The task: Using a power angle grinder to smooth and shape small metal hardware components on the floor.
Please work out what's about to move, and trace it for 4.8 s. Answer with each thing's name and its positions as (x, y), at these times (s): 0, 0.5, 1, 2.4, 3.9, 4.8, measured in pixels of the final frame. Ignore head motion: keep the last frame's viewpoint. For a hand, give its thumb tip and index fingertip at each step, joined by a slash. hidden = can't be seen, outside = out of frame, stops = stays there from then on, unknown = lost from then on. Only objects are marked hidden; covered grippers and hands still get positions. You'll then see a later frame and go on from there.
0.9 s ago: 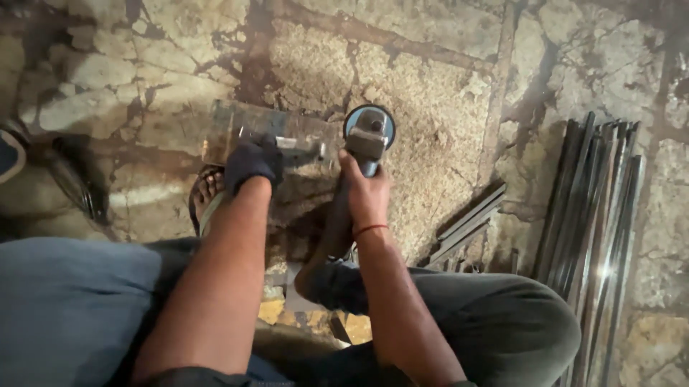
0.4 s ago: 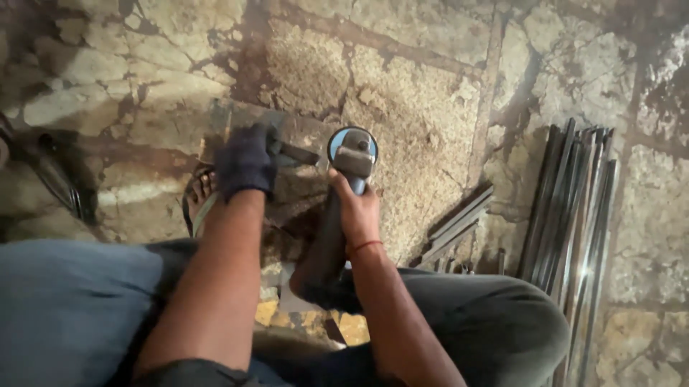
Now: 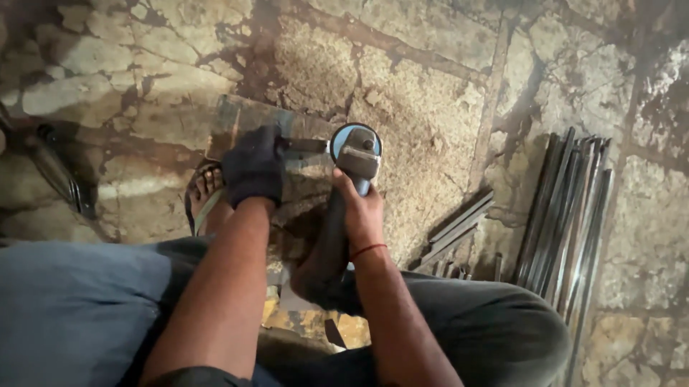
angle grinder with blue disc: (351, 180) (327, 190) (326, 188) (321, 183) (380, 188) (355, 198)
small hooked metal bracket: (299, 145) (291, 146) (295, 145) (291, 143) (316, 142) (317, 142)
left hand: (281, 142)/(274, 140) (280, 139)/(275, 132) (279, 139)/(272, 136) (279, 138)/(276, 132) (300, 143)/(293, 145) (301, 136)/(306, 133)
right hand: (340, 174)/(343, 177) (313, 189)/(322, 191) (306, 188)/(327, 192) (302, 185)/(325, 188) (385, 172)/(366, 187) (354, 185)/(338, 197)

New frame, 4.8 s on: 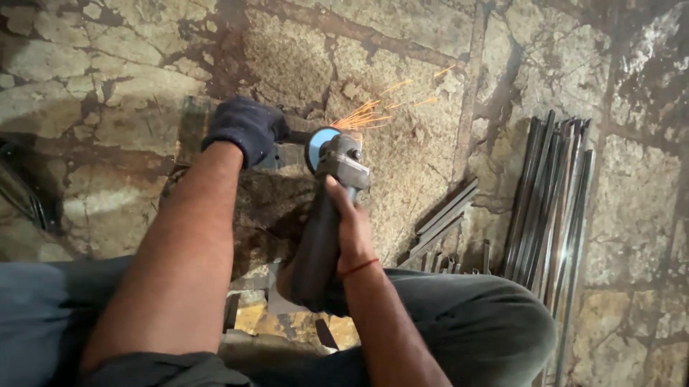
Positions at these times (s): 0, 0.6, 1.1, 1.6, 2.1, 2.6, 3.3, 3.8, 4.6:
angle grinder with blue disc: (336, 193) (339, 190) (344, 192) (436, 181) (438, 195) (422, 195) (422, 197) (419, 198) (414, 197)
small hooked metal bracket: (295, 137) (295, 130) (296, 121) (304, 107) (311, 94) (318, 91) (329, 95) (310, 92) (305, 107)
left hand: (277, 131)/(283, 127) (269, 127)/(268, 119) (268, 132)/(274, 121) (305, 93)/(318, 116) (312, 91)/(322, 111) (309, 80)/(323, 102) (319, 86)/(335, 106) (320, 98)/(317, 101) (299, 80)/(307, 100)
right hand: (333, 180)/(319, 192) (335, 178)/(320, 194) (342, 176)/(328, 196) (436, 176)/(418, 176) (441, 188)/(418, 188) (420, 189)/(406, 187) (418, 193)/(405, 192) (417, 190)/(403, 190) (409, 189)/(399, 189)

